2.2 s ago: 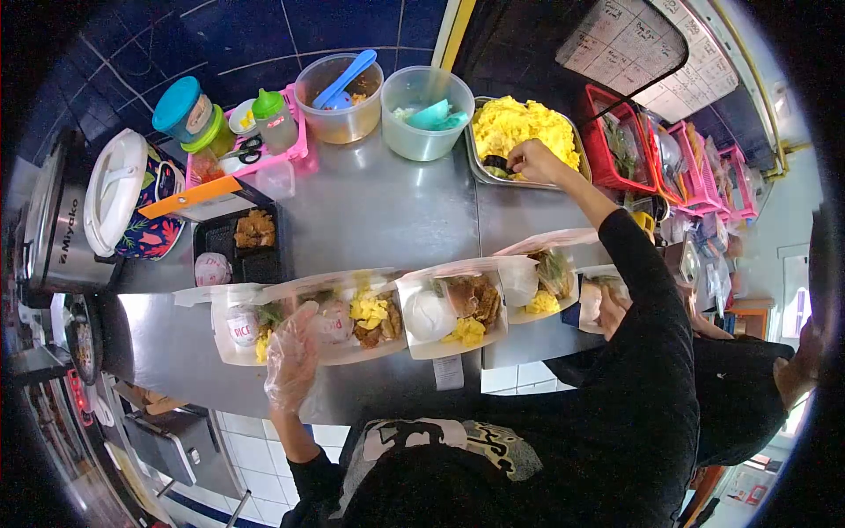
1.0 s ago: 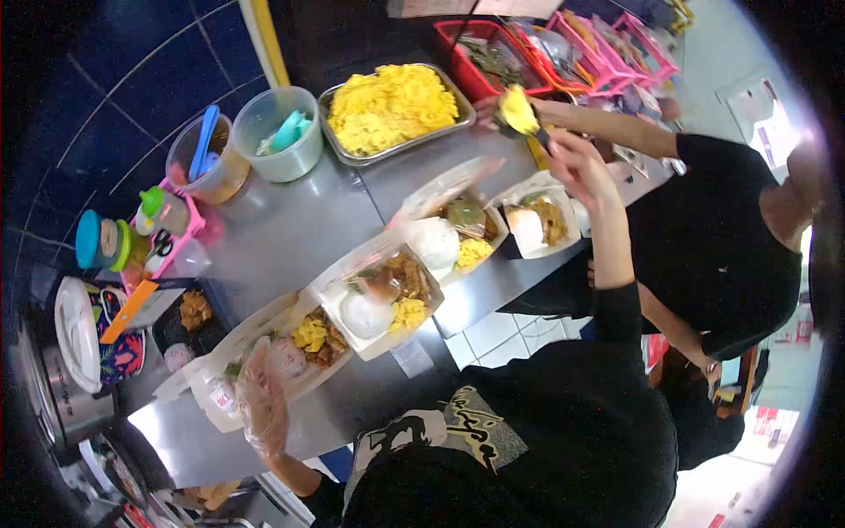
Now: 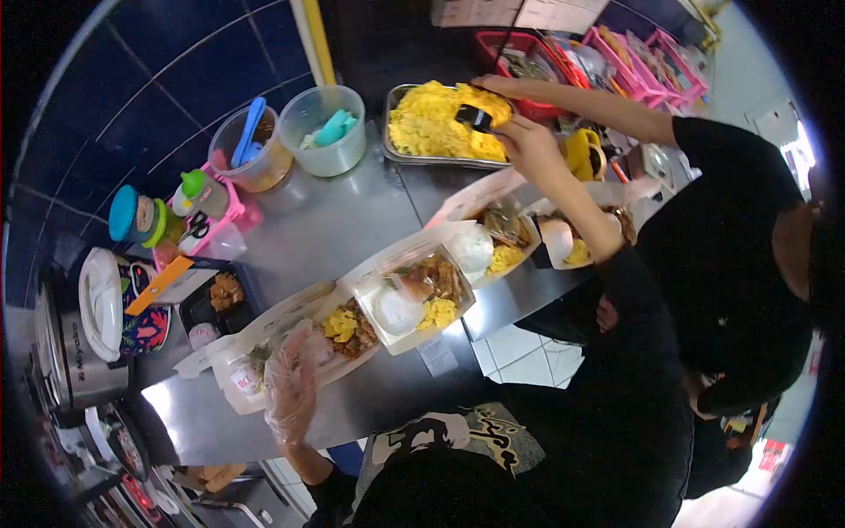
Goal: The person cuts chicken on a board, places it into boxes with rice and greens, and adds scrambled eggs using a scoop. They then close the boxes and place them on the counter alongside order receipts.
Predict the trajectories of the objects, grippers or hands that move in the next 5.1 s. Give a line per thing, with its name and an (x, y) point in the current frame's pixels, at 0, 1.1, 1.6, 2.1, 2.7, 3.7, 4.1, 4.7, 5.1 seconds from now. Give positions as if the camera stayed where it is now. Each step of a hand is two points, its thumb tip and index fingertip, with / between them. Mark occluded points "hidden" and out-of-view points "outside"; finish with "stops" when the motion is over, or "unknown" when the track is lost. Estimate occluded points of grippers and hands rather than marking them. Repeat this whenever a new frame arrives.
black serving scoop: (475, 119) (431, 152) (428, 135) (436, 129) (422, 142) (650, 217) (638, 230) (531, 119) hidden
scrambled egg portion: hidden hidden hidden hidden hidden (648, 202) (631, 231) (628, 239) (628, 239)
left hand: (305, 357)/(300, 333) (303, 360)/(283, 330) (312, 351)/(302, 329) (321, 347)/(313, 327) (328, 344)/(321, 325) (366, 325)/(365, 299) (364, 339)/(364, 316) (356, 409)/(345, 387) (386, 512)/(384, 504)
right hand: (508, 136)/(502, 130) (452, 160)/(448, 157) (446, 142)/(440, 137) (446, 131)/(444, 130) (428, 143)/(426, 142) (659, 226)/(653, 220) (641, 245)/(644, 236) (551, 135)/(550, 125) (295, 427)/(279, 428)

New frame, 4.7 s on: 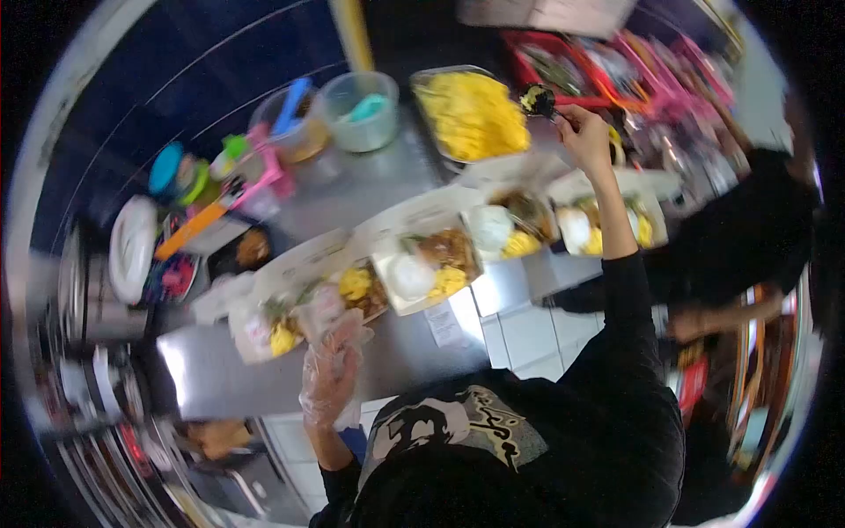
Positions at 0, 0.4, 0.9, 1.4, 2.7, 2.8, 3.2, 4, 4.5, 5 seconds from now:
sliding glass warmer door: hidden hidden (138, 501) (138, 501) (123, 527) outside hidden hidden hidden hidden
left hand: (352, 347)/(345, 325) (375, 491)/(374, 482) (427, 521)/(427, 518) outside outside outside outside outside outside outside
right hand: (558, 116)/(559, 108) (292, 361)/(277, 361) outside outside unknown

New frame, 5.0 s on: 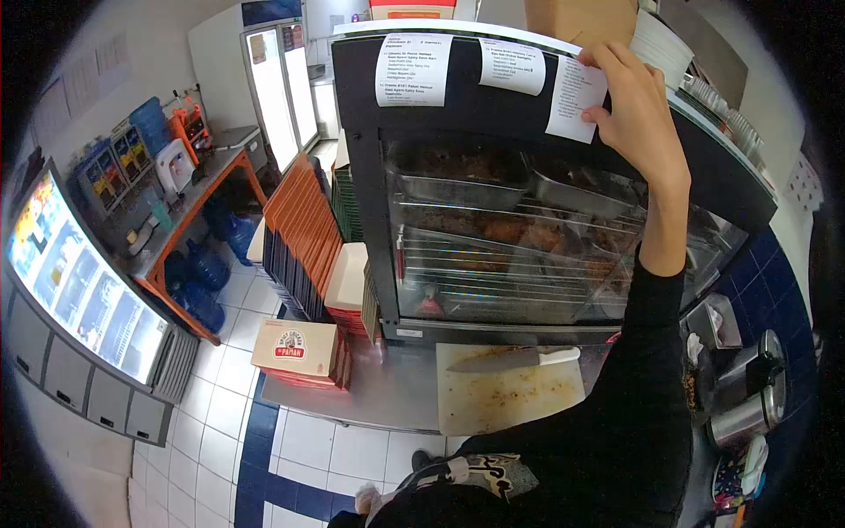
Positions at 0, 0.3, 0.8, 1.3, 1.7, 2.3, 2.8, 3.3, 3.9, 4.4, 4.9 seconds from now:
blue and orange takeout box: hidden hidden hidden (268, 223) (282, 218) (197, 304) (529, 486) (662, 508) (711, 466) (713, 464) (742, 492)
blue and orange takeout box: hidden hidden hidden hidden hidden hidden (504, 502) (660, 509) (712, 464) (716, 462) (700, 461)
left hand: (381, 484)/(377, 482) (382, 489)/(380, 489) (349, 485)/(340, 481) (237, 311)/(223, 299) (261, 282)/(255, 272) (239, 292)/(240, 260) (479, 515)/(533, 443) (634, 521)/(676, 501) (693, 470)/(709, 452) (692, 468)/(712, 449) (677, 468)/(689, 447)
right hand: (597, 103)/(586, 55) (596, 106)/(590, 60) (598, 100)/(598, 52) (252, 268)/(255, 252) (266, 266)/(271, 262) (198, 369)/(203, 364) outside (658, 506)/(654, 497) (707, 456)/(706, 455) (711, 451)/(710, 451) (743, 480)/(739, 483)

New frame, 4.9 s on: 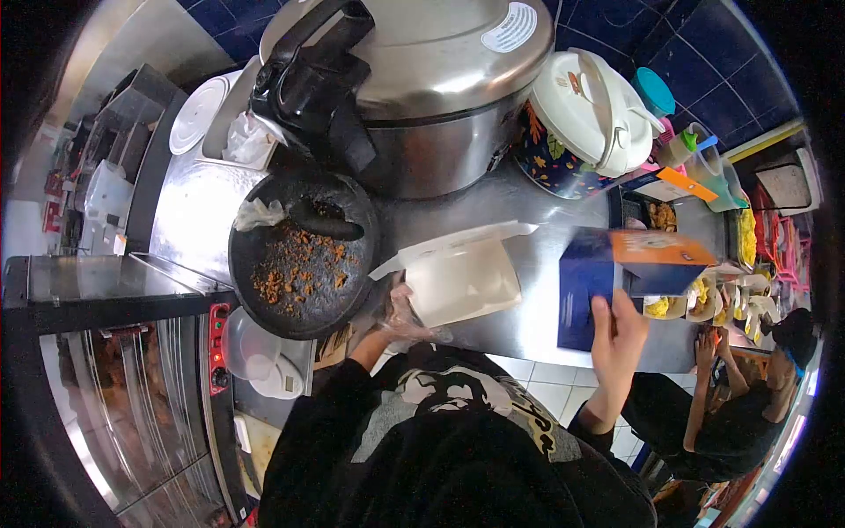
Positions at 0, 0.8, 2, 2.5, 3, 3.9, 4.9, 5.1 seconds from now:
sliding glass warmer door: (132, 403) (132, 403) (132, 403) (132, 403) (132, 403) (132, 403) (142, 478) (155, 497)
blue and orange takeout box: (621, 284) (567, 262) stops
blue and orange takeout box: (459, 277) (462, 259) stops
paper-wrapped rice ball: hidden hidden hidden hidden (175, 193) (550, 281) hidden hidden
paper-wrapped rice ball: hidden hidden hidden hidden (149, 230) (435, 263) (432, 291) (432, 291)
left hand: (439, 324)/(421, 281) (252, 104)/(252, 94) (295, 103)/(304, 87) (276, 96)/(279, 84) (159, 226)/(173, 175) (446, 269)/(436, 254) (198, 514)/(179, 512) (129, 471)/(111, 467)
right hand: (586, 288)/(581, 292) (549, 262)/(574, 253) (540, 309)/(565, 287) (538, 307)/(565, 291) (367, 300)/(392, 224) (548, 263)/(554, 263) (126, 425)/(125, 425) (157, 464)/(146, 463)

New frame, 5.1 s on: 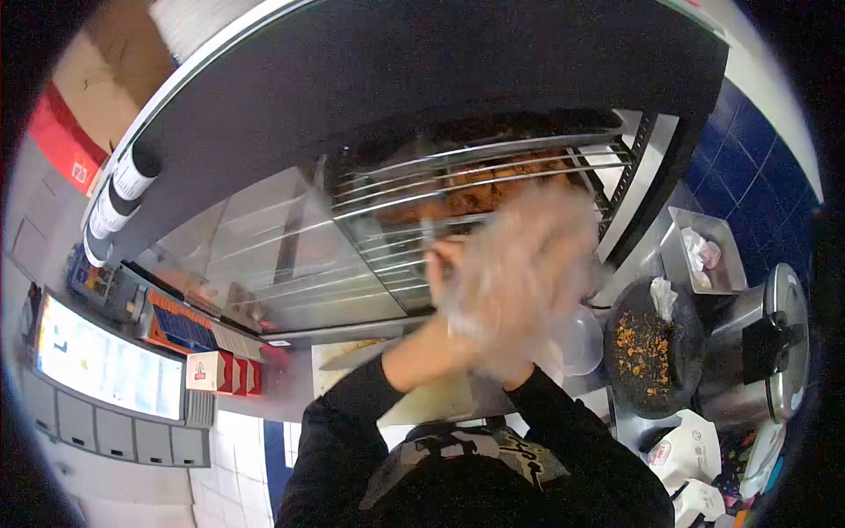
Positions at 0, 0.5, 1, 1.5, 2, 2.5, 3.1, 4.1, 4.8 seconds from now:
sliding glass warmer door: (323, 244) (277, 277) stops
white-handled knife: (367, 355) (367, 355) (380, 349) (373, 402) (394, 368) (380, 386) (377, 383) (380, 382) (380, 366)
fried chicken piece: hidden hidden hidden (403, 180) (352, 379) (360, 383) stops
left hand: (565, 275)/(580, 238) (425, 99)/(398, 77) (387, 92)/(368, 82) (454, 229)/(485, 205) (351, 379)/(342, 365) (337, 392)/(326, 379) (332, 348)/(326, 341) (327, 347)/(322, 344) (347, 355)/(342, 353)
right hand: (439, 268)/(441, 250) (421, 363)/(418, 346) (416, 348)/(415, 338) (412, 417)/(414, 405) (421, 394)/(426, 384) (404, 405)/(412, 395) (388, 393)/(398, 385) (386, 392)/(396, 383) (386, 368)/(396, 358)

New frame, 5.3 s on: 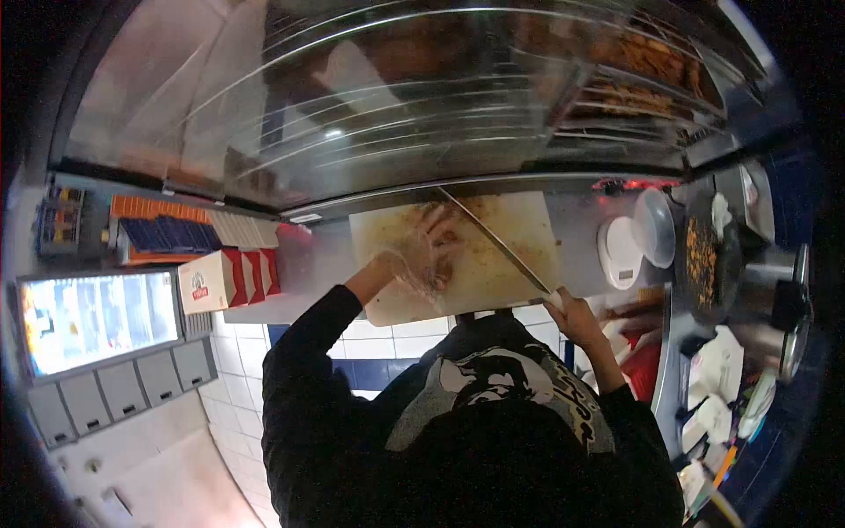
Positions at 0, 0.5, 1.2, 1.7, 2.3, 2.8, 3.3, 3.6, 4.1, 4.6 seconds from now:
white-handled knife: (504, 251) (565, 295) (746, 399) (752, 294) (725, 272) (724, 258) (712, 248) (606, 242) (465, 273) (452, 259)
fried chicken piece: (436, 253) (417, 276) (706, 379) (696, 385) (696, 385) (696, 385) (696, 385) (696, 385) hidden hidden
fried chicken piece: hidden hidden hidden hidden hidden hidden (738, 82) (491, 237) (442, 257) (442, 257)
left hand: (438, 297)/(462, 244) (438, 279)/(440, 265) (706, 389)/(715, 380) unknown
right hand: (544, 302)/(552, 286) (577, 344)/(584, 334) (710, 420)/(700, 422) (723, 348)/(716, 349) (705, 328)/(698, 323) (706, 323)/(699, 316) (691, 325)/(684, 320) (632, 323)/(632, 304) (500, 302)/(510, 288) (478, 281)/(491, 268)

